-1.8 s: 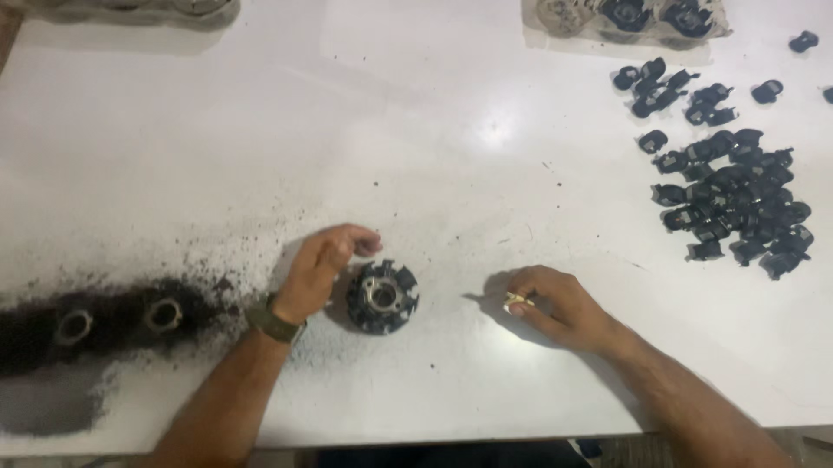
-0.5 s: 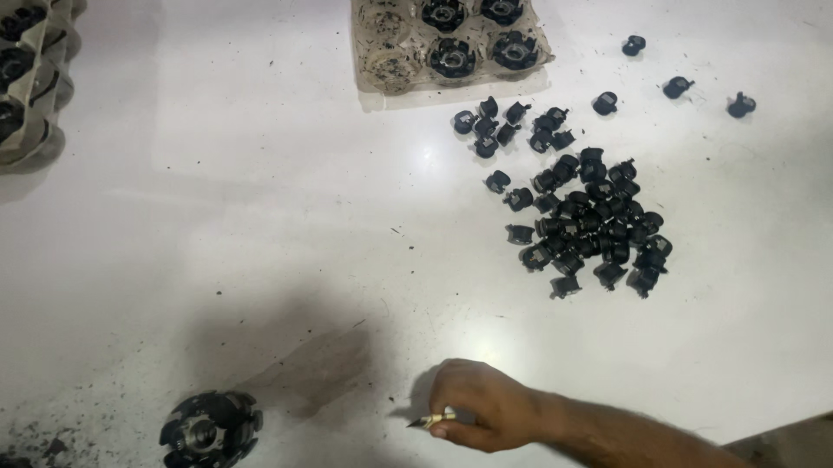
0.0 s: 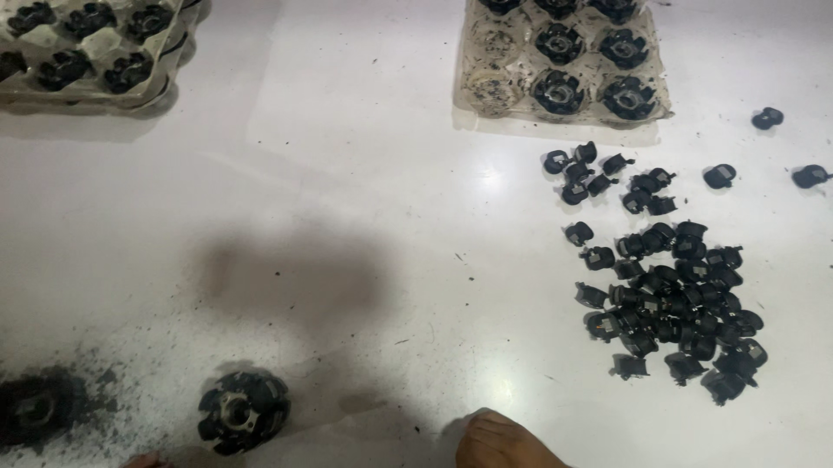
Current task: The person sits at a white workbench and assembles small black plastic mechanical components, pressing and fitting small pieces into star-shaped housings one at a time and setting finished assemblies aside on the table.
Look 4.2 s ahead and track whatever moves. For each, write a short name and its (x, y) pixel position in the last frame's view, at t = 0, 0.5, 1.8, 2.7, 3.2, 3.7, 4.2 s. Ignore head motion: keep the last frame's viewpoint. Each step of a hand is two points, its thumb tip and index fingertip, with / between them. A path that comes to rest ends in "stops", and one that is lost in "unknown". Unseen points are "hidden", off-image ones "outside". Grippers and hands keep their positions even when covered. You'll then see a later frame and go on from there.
small craft knife with pale handle: (454, 465) (455, 460) outside outside outside outside outside
black star-shaped stator housing: (241, 411) (241, 411) outside outside outside outside outside
left hand: (195, 442)/(181, 421) outside outside outside outside outside outside
right hand: (466, 455)/(465, 448) outside/(454, 457) outside outside stops

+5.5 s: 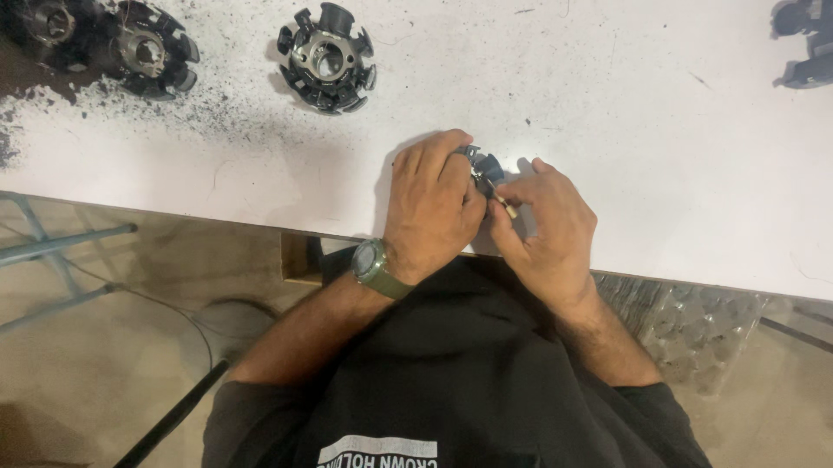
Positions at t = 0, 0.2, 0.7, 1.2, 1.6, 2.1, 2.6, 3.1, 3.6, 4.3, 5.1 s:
small craft knife with pale handle: (505, 204) (504, 204) (505, 202) (531, 187) (512, 184) (516, 189) (512, 190) (505, 191) (504, 192) (505, 208) (497, 205)
black star-shaped stator housing: (470, 183) (470, 183) (468, 182) (463, 189) (467, 186) (472, 188) (474, 197) (469, 203) (473, 204) stops
left hand: (468, 182)/(467, 172) (468, 182)/(467, 172) (467, 181)/(467, 171) (438, 164)/(424, 145) (462, 177)/(457, 165) (459, 169)/(460, 157) (462, 176)/(464, 162) (461, 162)/(459, 158) (461, 198)/(461, 187) (452, 213)/(449, 199) (458, 212)/(461, 198)
right hand: (495, 201)/(504, 193) (495, 201)/(501, 193) (495, 196)/(500, 187) (517, 190)/(530, 182) (504, 183)/(514, 173) (503, 186)/(514, 177) (502, 189)/(514, 179) (494, 191)/(505, 182) (495, 192)/(506, 182) (495, 207)/(506, 197) (491, 209)/(502, 197)

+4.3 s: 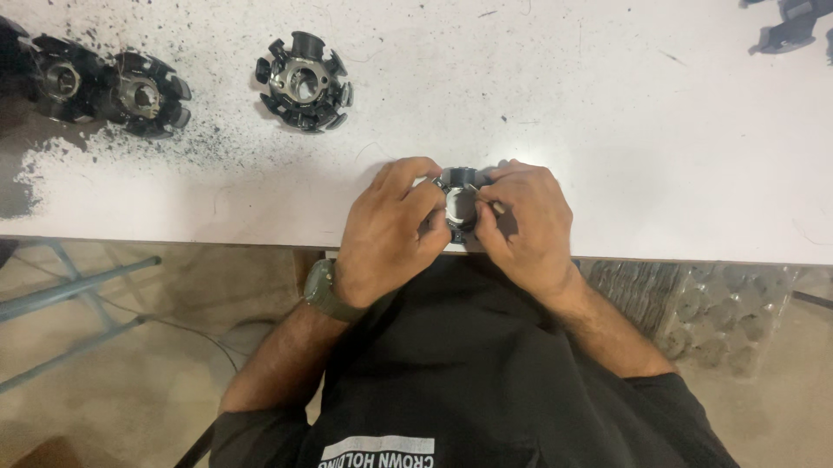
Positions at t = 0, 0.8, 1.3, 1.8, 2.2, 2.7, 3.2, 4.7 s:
small craft knife with pale handle: (489, 203) (482, 201) (485, 212) (489, 212) (493, 210) (488, 212) (522, 192) (490, 220)
black star-shaped stator housing: (459, 204) (459, 206) (461, 206) (462, 205) (464, 205) (464, 203) (494, 187) (613, 122)
black star-shaped stator housing: (303, 83) (303, 83) (303, 83) (303, 83) (303, 83) (303, 83) (303, 83) (449, 204)
left hand: (440, 212)/(434, 199) (445, 211)/(446, 197) (442, 193)/(439, 184) (439, 200)/(436, 188) (444, 200)/(442, 188) (443, 204)/(439, 193) (355, 118)/(292, 68) (455, 208)/(446, 192)
right hand: (481, 203)/(489, 192) (477, 205)/(484, 192) (474, 210)/(479, 201) (478, 208)/(484, 200) (482, 205)/(487, 198) (479, 207)/(483, 200) (513, 186)/(519, 179) (482, 218)/(486, 206)

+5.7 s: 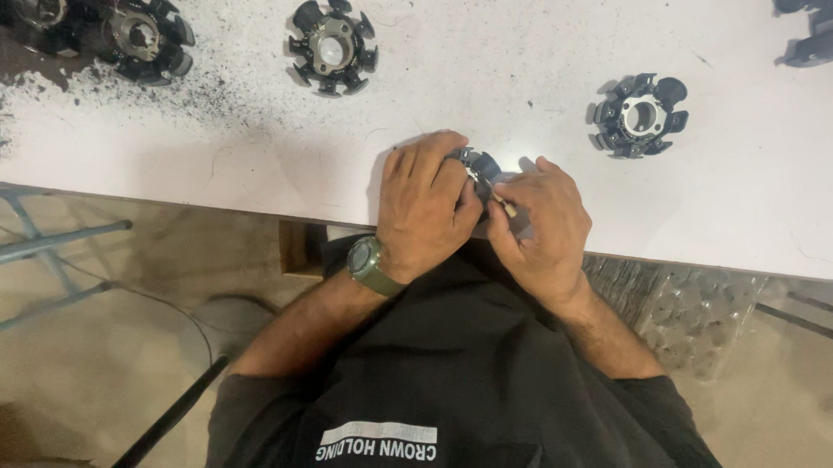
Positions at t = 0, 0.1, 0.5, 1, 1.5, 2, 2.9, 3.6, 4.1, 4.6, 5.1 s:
small craft knife with pale handle: (504, 204) (502, 204) (501, 203) (512, 192) (511, 190) (509, 191) (508, 189) (498, 201) (494, 204) (519, 191) (620, 126)
black star-shaped stator housing: (465, 186) (464, 186) (462, 186) (462, 186) (461, 188) (462, 188) (464, 194) (471, 197) (471, 197) (488, 190) (592, 125)
black star-shaped stator housing: (332, 48) (332, 48) (332, 48) (332, 48) (332, 48) (332, 48) (332, 48) (332, 48) (332, 48) (332, 48) (344, 32)
left hand: (467, 187)/(461, 174) (466, 187)/(462, 172) (454, 178)/(446, 165) (456, 184)/(447, 156) (449, 176)/(455, 156) (451, 173)/(451, 166) (452, 189)/(454, 182) (455, 183)/(453, 170) (450, 189)/(447, 179) (395, 172)/(391, 170) (404, 60)/outside
right hand: (494, 201)/(502, 189) (492, 201)/(500, 189) (498, 200)/(502, 189) (504, 190)/(514, 178) (499, 188)/(510, 177) (498, 190)/(507, 177) (495, 189)/(506, 175) (490, 199)/(497, 190) (485, 199)/(492, 190) (512, 186)/(519, 177) (611, 127)/(625, 116)

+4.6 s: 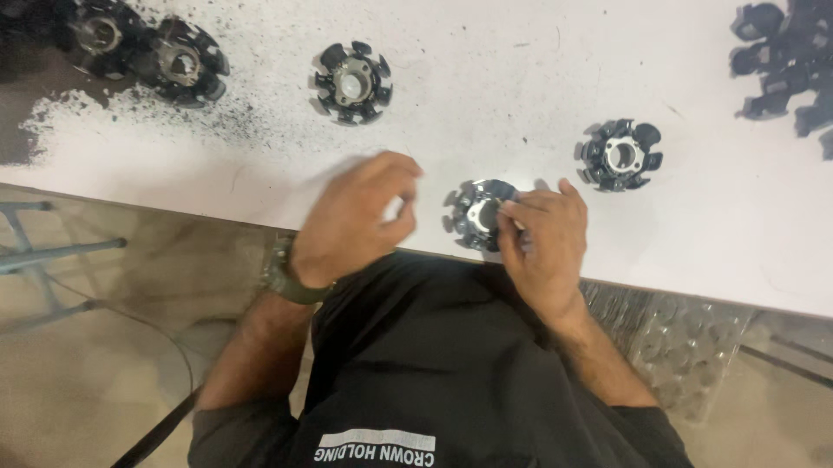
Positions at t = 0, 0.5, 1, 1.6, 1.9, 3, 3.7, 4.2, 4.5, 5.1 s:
small craft knife with pale handle: (514, 218) (604, 165) (598, 167) (599, 178) (560, 225) (494, 228) (488, 225) (489, 227) (486, 225) (495, 218)
black star-shaped stator housing: (485, 216) (579, 162) (569, 162) (573, 171) stops
black star-shaped stator housing: (351, 85) (363, 73) (423, 160) (456, 205) (457, 210) (459, 205) (458, 206) stops
left hand: (401, 196)/(398, 194) (414, 99)/(351, 22) (431, 198)/(444, 110) (453, 253)/(476, 170) (470, 237)/(473, 208) (461, 215)/(459, 189) (464, 215)/(463, 202) (450, 205)/(451, 198) (452, 205)/(452, 197) (454, 201)/(447, 184)
right hand: (507, 214)/(514, 205) (596, 165)/(608, 155) (588, 166)/(602, 156) (593, 180)/(609, 170) (553, 221)/(572, 210) (485, 225)/(497, 211) (480, 221)/(489, 208) (480, 224)/(486, 212) (479, 222)/(483, 213) (487, 212)/(498, 202)

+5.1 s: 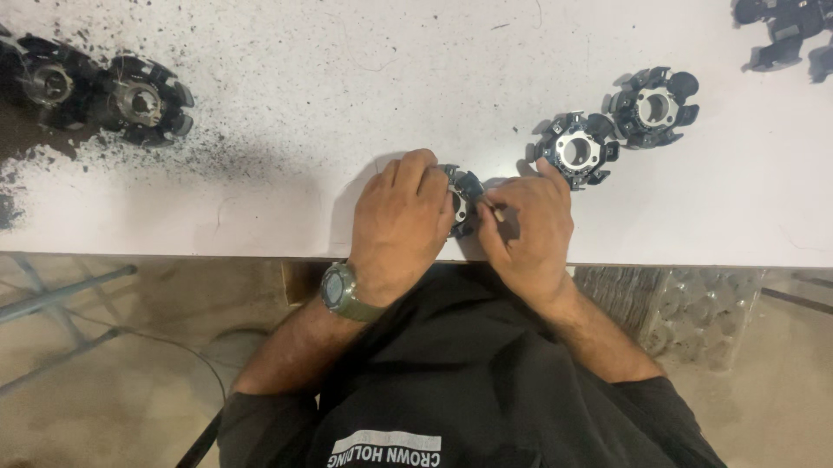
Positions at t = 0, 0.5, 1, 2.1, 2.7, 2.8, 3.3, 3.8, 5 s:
small craft knife with pale handle: (495, 211) (494, 205) (487, 228) (540, 193) (618, 164) (623, 165) (492, 213) (468, 208) (460, 214)
black star-shaped stator housing: (577, 151) (577, 151) (577, 151) (514, 192) (592, 167) (596, 166) stops
black star-shaped stator housing: (449, 202) (444, 209) (452, 219) (669, 129) stops
black star-shaped stator housing: (142, 101) (142, 101) (142, 101) (142, 101) (351, 160) (409, 189) (437, 200) (426, 204) (424, 200)
left hand: (450, 198)/(439, 181) (434, 197)/(437, 185) (445, 207)/(444, 189) (333, 149)/(282, 120) (395, 180)/(334, 89) (438, 214)/(402, 120) (430, 199)/(418, 196) (431, 211)/(425, 188) (427, 200)/(420, 193)
right hand: (485, 205)/(495, 194) (483, 203)/(493, 192) (476, 223)/(483, 215) (524, 187)/(534, 183) (614, 167)/(630, 162) (616, 167)/(632, 163) (490, 214)/(501, 204) (464, 210)/(467, 197) (456, 215)/(458, 204)

